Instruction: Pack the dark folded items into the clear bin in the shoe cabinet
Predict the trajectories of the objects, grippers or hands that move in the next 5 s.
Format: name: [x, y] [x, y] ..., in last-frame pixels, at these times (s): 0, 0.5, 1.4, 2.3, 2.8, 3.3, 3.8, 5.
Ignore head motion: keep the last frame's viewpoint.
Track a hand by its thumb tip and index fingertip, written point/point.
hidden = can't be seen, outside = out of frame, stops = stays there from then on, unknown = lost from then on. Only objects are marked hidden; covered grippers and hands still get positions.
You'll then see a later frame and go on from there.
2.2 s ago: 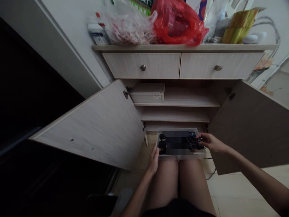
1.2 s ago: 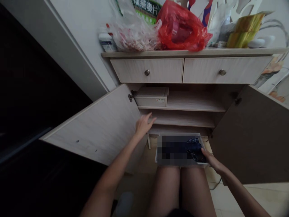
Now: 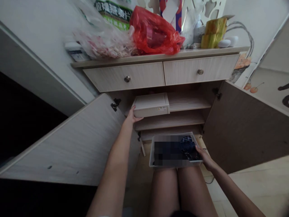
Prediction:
clear plastic bin: [175, 151] [196, 131] [190, 131] hidden hidden hidden hidden hidden
white storage box shell: [152, 105] [143, 124] [146, 131] [167, 129] [168, 111] [168, 105] [168, 103] [167, 98]
dark folded umbrellas: [177, 149] [197, 129] [189, 130] hidden hidden hidden hidden hidden
left hand: [136, 106]/[137, 109] [121, 132]/[124, 130] [124, 139]/[126, 136] [145, 137]/[147, 135] [148, 113]/[150, 115] [151, 107]/[150, 110] [154, 112]/[153, 111] [155, 101]/[155, 103]
right hand: [196, 145]/[188, 145] [217, 133]/[210, 132] [207, 129]/[202, 130] unknown

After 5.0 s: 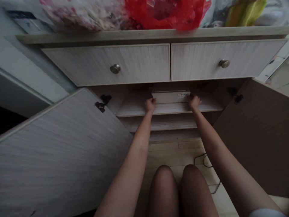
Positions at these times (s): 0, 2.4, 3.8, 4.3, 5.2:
left cabinet door: [68, 160] [94, 153] [136, 120] [137, 118] [134, 121]
right cabinet door: [255, 139] hidden [208, 115] [207, 113] [211, 118]
left hand: [156, 99]/[156, 102] [63, 207]/[66, 199] [166, 115]/[169, 119] [167, 109]/[169, 112] [148, 123]/[147, 112]

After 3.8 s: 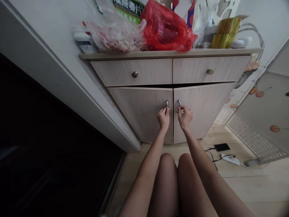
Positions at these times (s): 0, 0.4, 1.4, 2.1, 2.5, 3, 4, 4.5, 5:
left cabinet door: [144, 113] [145, 112] [144, 113] [144, 113] [144, 113] [142, 119] [92, 139] [89, 141] [89, 141]
right cabinet door: [201, 111] [201, 109] [201, 111] [201, 111] [200, 111] [205, 116] [254, 132] [245, 129] [245, 129]
left hand: [168, 109]/[170, 113] [169, 105]/[170, 108] [154, 114]/[154, 106] [165, 112]/[165, 108] [170, 104]/[170, 103] [157, 124]/[158, 123] [60, 162]/[59, 158] [154, 114]/[154, 107] [162, 99]/[162, 93]
right hand: [180, 108]/[180, 109] [178, 103]/[178, 105] [188, 115]/[188, 104] [183, 110]/[182, 105] [176, 102]/[177, 102] [190, 119]/[190, 119] outside [219, 121]/[218, 116] [183, 95]/[184, 95]

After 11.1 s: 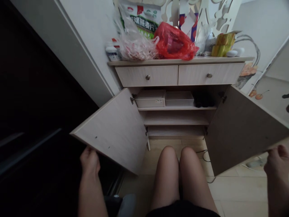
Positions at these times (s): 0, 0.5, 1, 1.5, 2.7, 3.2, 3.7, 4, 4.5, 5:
left cabinet door: [115, 130] [138, 126] [153, 114] [154, 111] [154, 111] [154, 111] [154, 111] [153, 110] [153, 111] [150, 116]
right cabinet door: [242, 130] [213, 119] [202, 111] [202, 110] [202, 110] [202, 110] [202, 110] [201, 110] [201, 110] [208, 115]
left hand: [98, 143]/[98, 140] [135, 139]/[135, 138] [170, 115]/[170, 115] [174, 107]/[173, 108] [163, 105]/[167, 115] [165, 99]/[169, 111] [169, 101]/[171, 112] [174, 101]/[173, 101] [173, 103]/[173, 104] [160, 120]/[162, 120]
right hand: [271, 143]/[264, 140] [214, 131]/[215, 129] [187, 110]/[188, 113] [181, 102]/[182, 105] unknown

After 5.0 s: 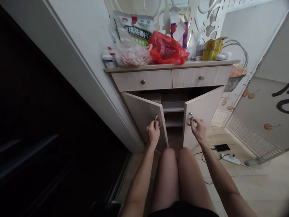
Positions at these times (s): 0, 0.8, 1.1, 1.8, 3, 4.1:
clear plastic bin: [174, 99] [174, 99] [174, 99] [174, 99] [178, 116] [179, 146]
left cabinet door: [146, 119] [123, 135] [114, 134] [110, 129] stops
right cabinet door: [202, 116] [228, 130] [239, 129] [238, 123] stops
left hand: [157, 123]/[158, 122] [106, 147]/[106, 146] [92, 149]/[92, 148] [145, 114]/[143, 111] [164, 127]/[166, 129] [160, 156]/[161, 153]
right hand: [192, 120]/[190, 122] [249, 141]/[247, 141] [265, 142]/[266, 146] [220, 116]/[218, 108] [198, 125]/[195, 127] [192, 106]/[195, 105]

